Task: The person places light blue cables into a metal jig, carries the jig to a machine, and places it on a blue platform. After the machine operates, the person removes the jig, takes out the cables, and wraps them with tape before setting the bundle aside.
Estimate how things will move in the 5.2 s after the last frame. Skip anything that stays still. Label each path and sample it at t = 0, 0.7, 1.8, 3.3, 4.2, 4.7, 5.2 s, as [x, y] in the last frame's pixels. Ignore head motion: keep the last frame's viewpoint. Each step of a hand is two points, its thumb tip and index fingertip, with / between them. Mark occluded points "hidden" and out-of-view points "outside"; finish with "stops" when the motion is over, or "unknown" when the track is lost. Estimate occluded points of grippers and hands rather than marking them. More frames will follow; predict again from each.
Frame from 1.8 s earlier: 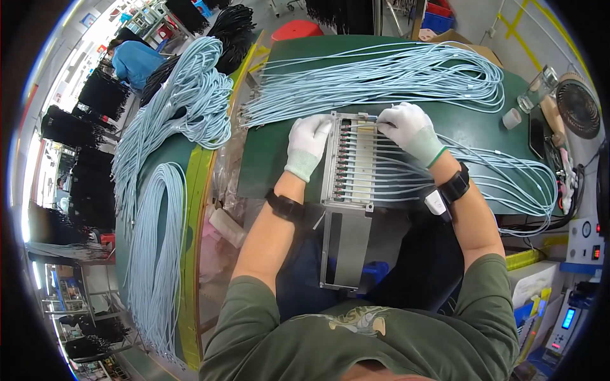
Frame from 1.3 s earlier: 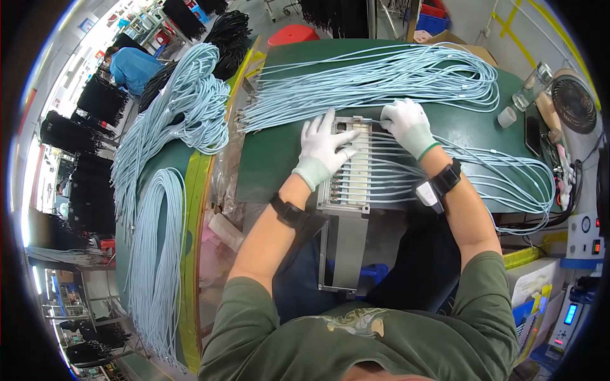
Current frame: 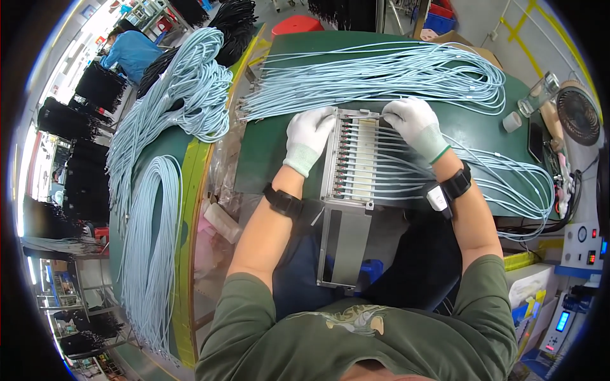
hinged metal jig lid: [343, 247] [343, 247] [343, 251] [363, 157] stops
left hand: [331, 119]/[330, 112] [331, 121]/[332, 112] [327, 133]/[333, 123] [314, 102]/[321, 100] [306, 100]/[314, 96] stops
right hand: [388, 117]/[389, 114] [386, 115]/[387, 114] [354, 265]/[333, 262] [421, 229]/[405, 222] [405, 225]/[391, 220] [399, 224]/[387, 220] [396, 219]/[384, 217]

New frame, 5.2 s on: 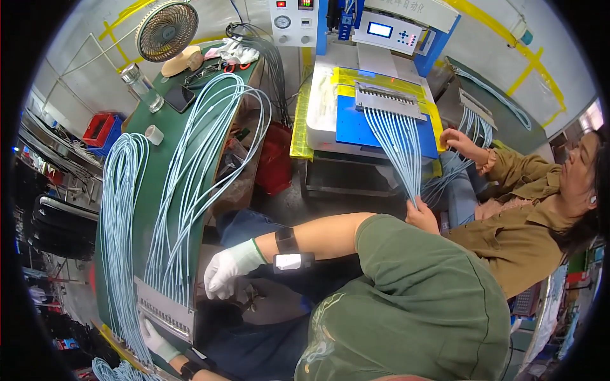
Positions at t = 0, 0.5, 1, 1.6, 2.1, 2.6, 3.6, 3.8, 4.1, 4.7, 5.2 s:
right hand: [210, 290]/[212, 296] [210, 297]/[212, 303] [209, 298]/[213, 304] [211, 308]/[214, 313] [211, 309]/[214, 314] [214, 303]/[217, 307] [219, 298]/[219, 302] [216, 297]/[216, 298] [218, 293]/[216, 293] stops

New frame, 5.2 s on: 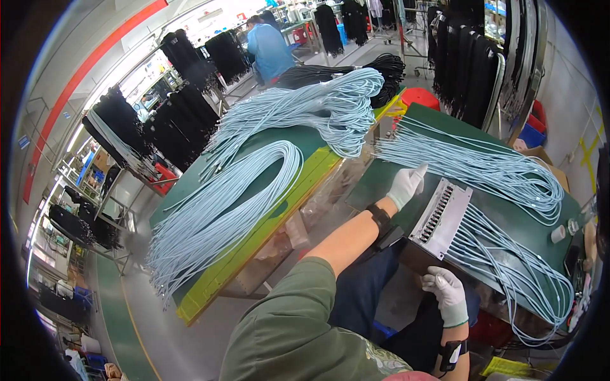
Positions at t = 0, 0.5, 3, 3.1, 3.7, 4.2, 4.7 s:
left hand: [424, 164]/[420, 189] [427, 167]/[427, 189] [431, 173]/[429, 192] stops

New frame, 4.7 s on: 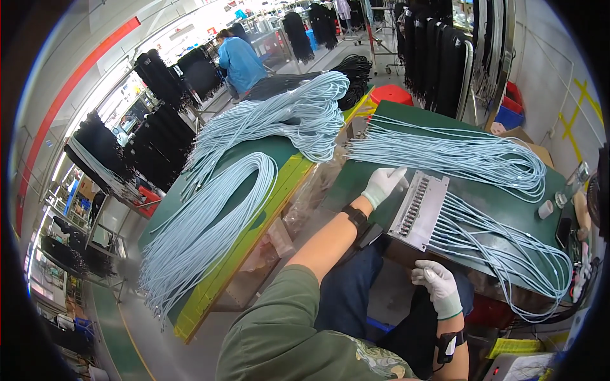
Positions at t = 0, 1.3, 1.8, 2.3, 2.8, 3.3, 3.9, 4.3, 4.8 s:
left hand: [404, 168]/[405, 185] [406, 167]/[406, 184] [396, 168]/[401, 170] outside [247, 346]/[256, 343] [186, 357]/[192, 346] [322, 340]/[350, 322] [329, 261]/[333, 251] [330, 263]/[330, 257]

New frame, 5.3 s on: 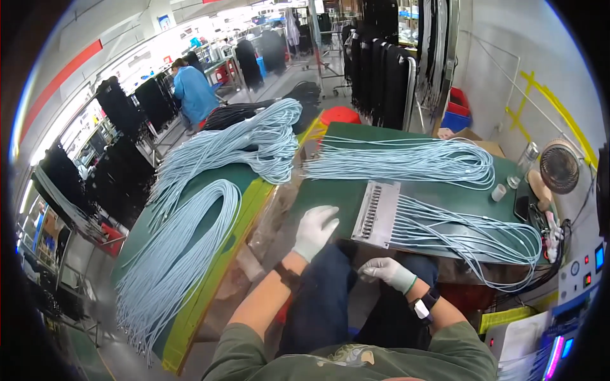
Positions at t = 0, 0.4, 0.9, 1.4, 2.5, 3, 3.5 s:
left hand: [336, 222]/[335, 210] [358, 215]/[355, 200] [349, 217]/[347, 206] [348, 216]/[345, 208] unknown
right hand: [365, 270]/[359, 273] [381, 281]/[374, 282] [384, 288]/[374, 288] [390, 292]/[379, 292] [372, 283]/[365, 285] stops

